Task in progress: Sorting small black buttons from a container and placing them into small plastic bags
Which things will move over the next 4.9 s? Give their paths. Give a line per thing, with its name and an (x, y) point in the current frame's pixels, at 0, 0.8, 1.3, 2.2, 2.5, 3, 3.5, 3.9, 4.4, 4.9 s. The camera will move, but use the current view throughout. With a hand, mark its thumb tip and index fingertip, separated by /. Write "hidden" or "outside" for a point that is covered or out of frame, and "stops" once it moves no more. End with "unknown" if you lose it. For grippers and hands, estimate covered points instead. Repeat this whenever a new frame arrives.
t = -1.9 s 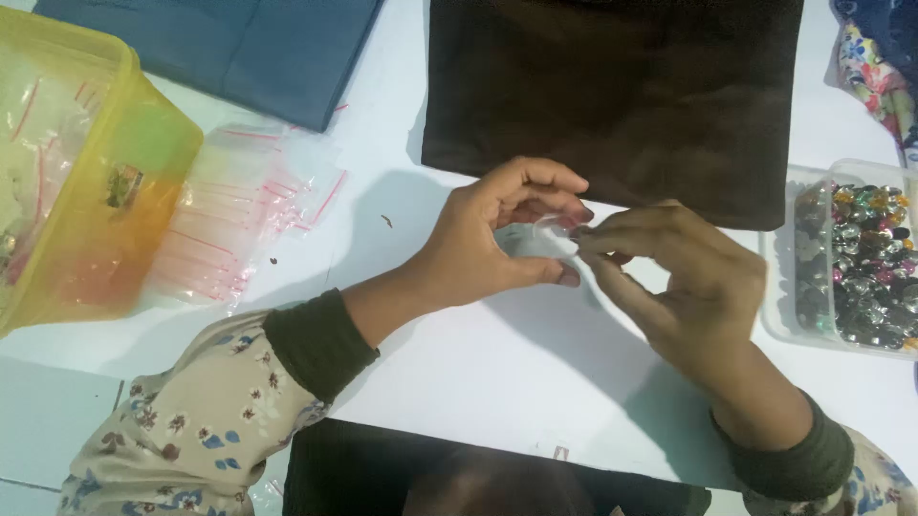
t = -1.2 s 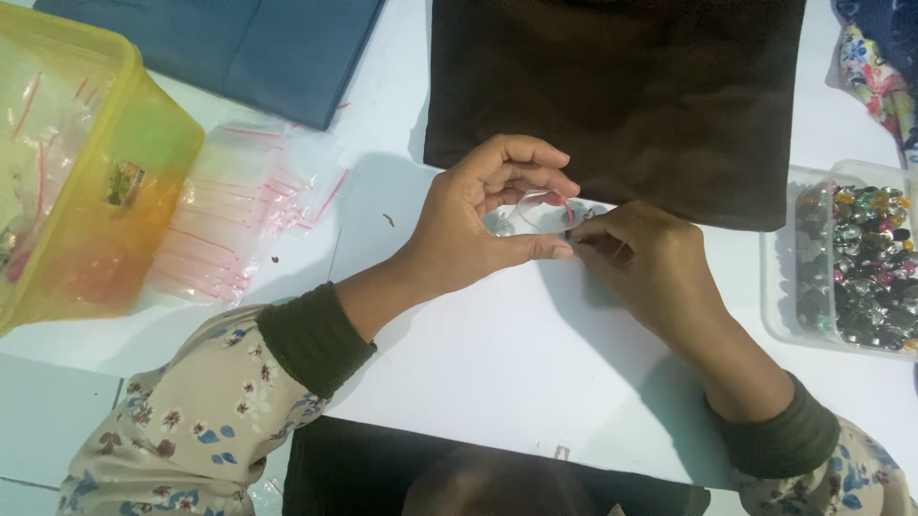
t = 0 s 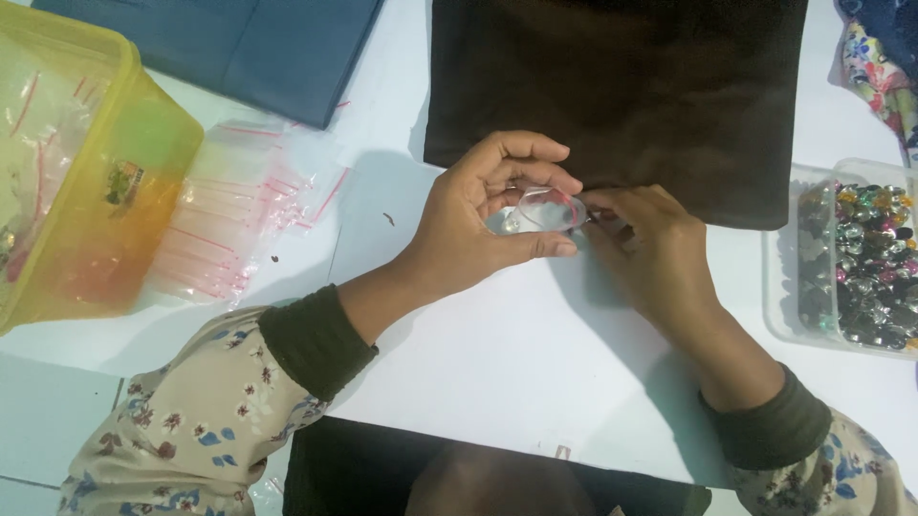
small clear zip bag: (549, 212) (553, 230) (540, 209) (555, 226) (543, 209) (555, 219) (569, 229) (561, 238) (563, 239) (372, 311)
left hand: (575, 253)/(559, 161) (584, 271)/(577, 175) (573, 247)/(552, 156) (584, 266)/(570, 173) (575, 244)/(558, 157) (580, 257)/(566, 158) (583, 262)/(579, 164) (583, 282)/(591, 174) (576, 251)/(589, 237) (383, 308)/(389, 294)
right hand: (591, 224)/(581, 201) (623, 211)/(636, 203) (569, 240)/(565, 233) (614, 205)/(619, 198) (569, 233)/(587, 238) (618, 206)/(622, 208) (613, 237)/(581, 215) (587, 240)/(591, 229) (596, 227)/(611, 185) (413, 266)/(410, 251)

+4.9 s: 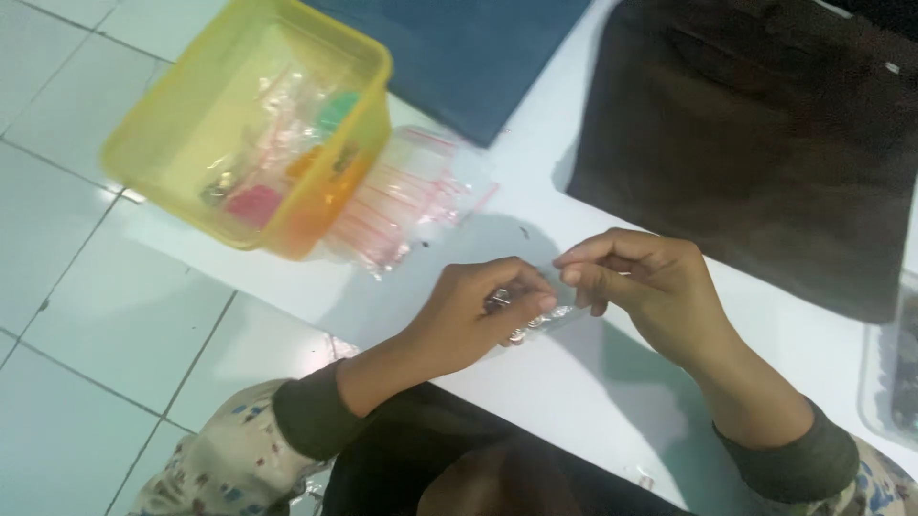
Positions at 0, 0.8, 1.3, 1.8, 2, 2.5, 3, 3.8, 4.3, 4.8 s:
small clear zip bag: (534, 304) (140, 146) hidden hidden hidden (300, 223) hidden hidden hidden hidden
left hand: (548, 303)/(548, 293) (178, 152)/(141, 107) (197, 177)/(216, 165) (219, 172)/(241, 170) (249, 177)/(258, 161) (643, 290)/(646, 294) outside outside outside outside
right hand: (571, 275)/(570, 263) (237, 120)/(228, 97) (286, 155)/(252, 154) (261, 135)/(261, 117) (281, 121)/(295, 123) (680, 286)/(682, 265) outside outside outside outside

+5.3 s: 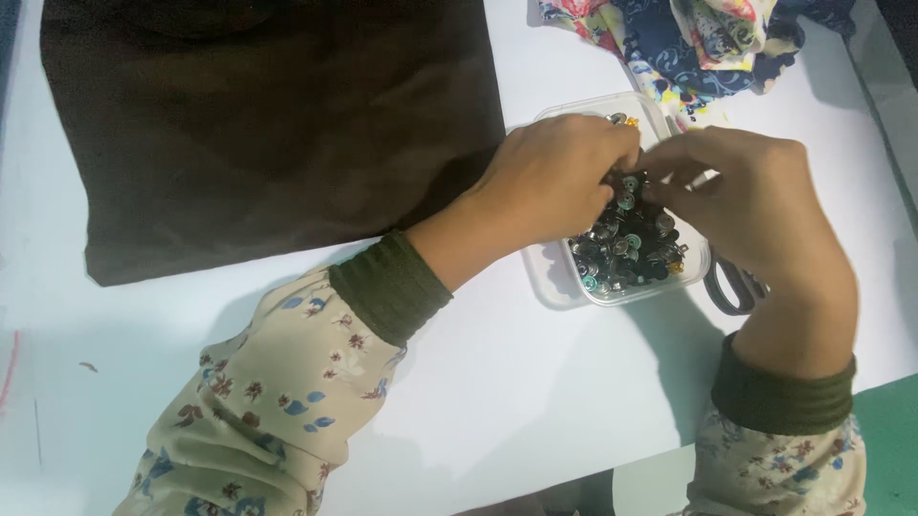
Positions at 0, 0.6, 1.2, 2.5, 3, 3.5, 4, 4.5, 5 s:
small dark metallic button: hidden hidden hidden (328, 279) (294, 281) (298, 283) stops
left hand: (596, 186)/(608, 177) (567, 212)/(583, 221) (575, 215)/(568, 217) (270, 288)/(277, 281) (263, 293)/(269, 282) (319, 292)/(320, 276) (599, 227)/(621, 234) (591, 221)/(600, 224) (598, 201)/(611, 206)
right hand: (663, 190)/(644, 174) (637, 232)/(617, 223) (637, 222)/(627, 212) (354, 284)/(352, 284) (314, 279)/(326, 280) (354, 281)/(368, 272) (661, 196)/(663, 178) (665, 237)/(630, 206) (647, 223)/(624, 197)

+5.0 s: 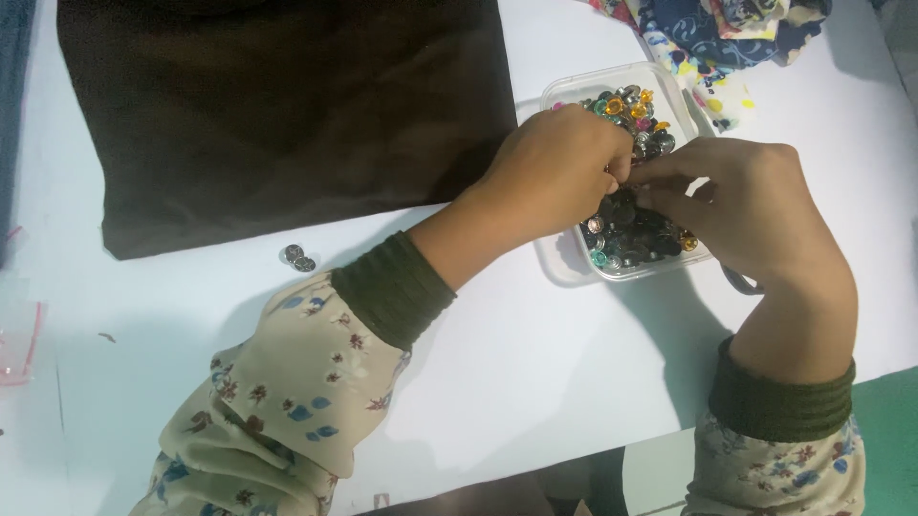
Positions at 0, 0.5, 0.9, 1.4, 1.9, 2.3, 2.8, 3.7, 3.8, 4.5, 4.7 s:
small dark metallic button: hidden hidden hidden hidden hidden (414, 208) (293, 279) (291, 268) stops
small dark metallic button: hidden hidden (639, 183) (636, 185) (644, 171) (478, 229) (315, 275) (311, 265) stops
left hand: (602, 177)/(615, 183) (584, 204)/(598, 214) (580, 211)/(578, 207) (584, 212)/(586, 209) (622, 181)/(599, 193) (389, 220)/(377, 227) (266, 301)/(254, 302) (381, 285)/(375, 273) (457, 282)/(457, 267) (602, 201)/(611, 201) (613, 199)/(621, 195)
right hand: (651, 200)/(628, 172) (660, 187)/(649, 177) (654, 185)/(658, 185) (652, 183)/(662, 184) (648, 163)/(658, 162) (483, 241)/(487, 245) (307, 278)/(314, 277) (390, 241)/(391, 231) (480, 184)/(480, 171) (668, 193)/(650, 160) (664, 173)/(652, 162)

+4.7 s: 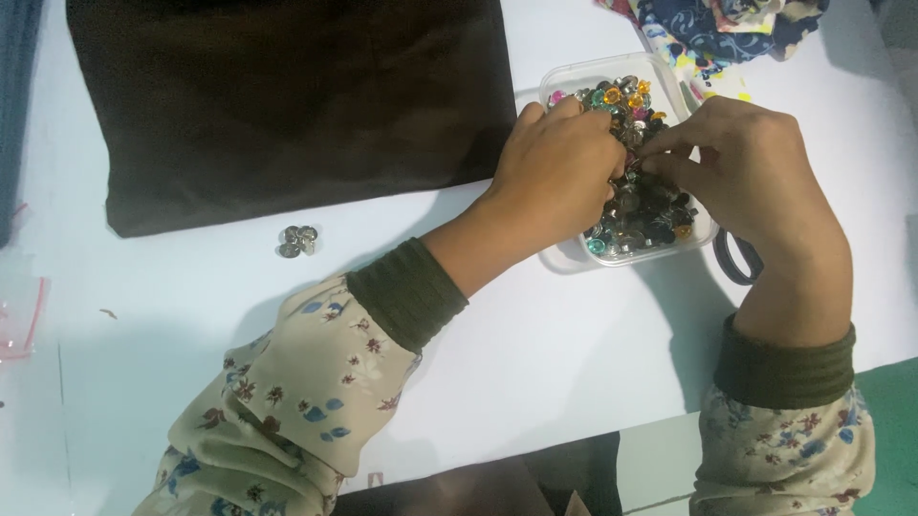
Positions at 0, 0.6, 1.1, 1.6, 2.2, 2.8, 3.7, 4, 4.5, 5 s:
small dark metallic button: hidden hidden hidden hidden hidden hidden (343, 235) (289, 278) (280, 265) (283, 264)
small dark metallic button: hidden hidden hidden hidden hidden hidden (423, 244) (312, 279) (300, 259) (302, 260)
left hand: (604, 189)/(612, 185) (577, 177)/(601, 185) (573, 175)/(595, 190) (583, 187)/(598, 184) (641, 200)/(650, 209) (632, 185)/(650, 193) (340, 243)/(312, 253) (268, 290)/(262, 288) (264, 277)/(255, 273) (302, 263)/(288, 239)
right hand: (655, 163)/(643, 151) (677, 219)/(665, 175) (662, 185)/(651, 161) (644, 170)/(641, 157) (683, 156)/(685, 151) (691, 145)/(691, 143) (425, 249)/(420, 240) (313, 277)/(305, 273) (303, 262)/(295, 250) (339, 216)/(338, 199)

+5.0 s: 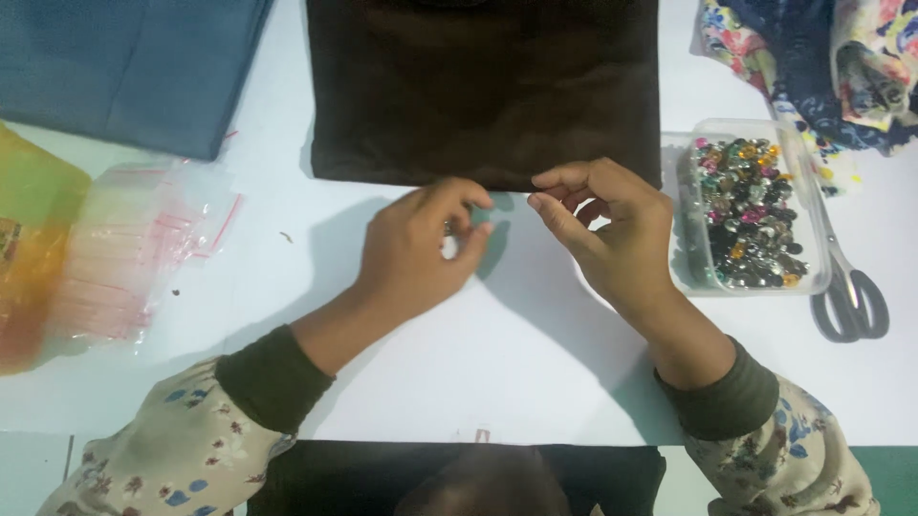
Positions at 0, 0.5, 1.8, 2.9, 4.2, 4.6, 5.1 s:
small green button: hidden hidden hidden (480, 251) (457, 239) stops
left hand: (484, 230)/(487, 206) (707, 195)/(719, 192) (746, 166)/(751, 177) (434, 248)/(427, 264) (140, 275)/(137, 263) (105, 248)/(21, 184) (155, 247)/(119, 209)
right hand: (535, 197)/(543, 182) (768, 157)/(768, 145) (772, 188)/(790, 184) (484, 256)/(495, 267) (202, 363)/(193, 369) (148, 246)/(83, 210) (166, 232)/(149, 229)

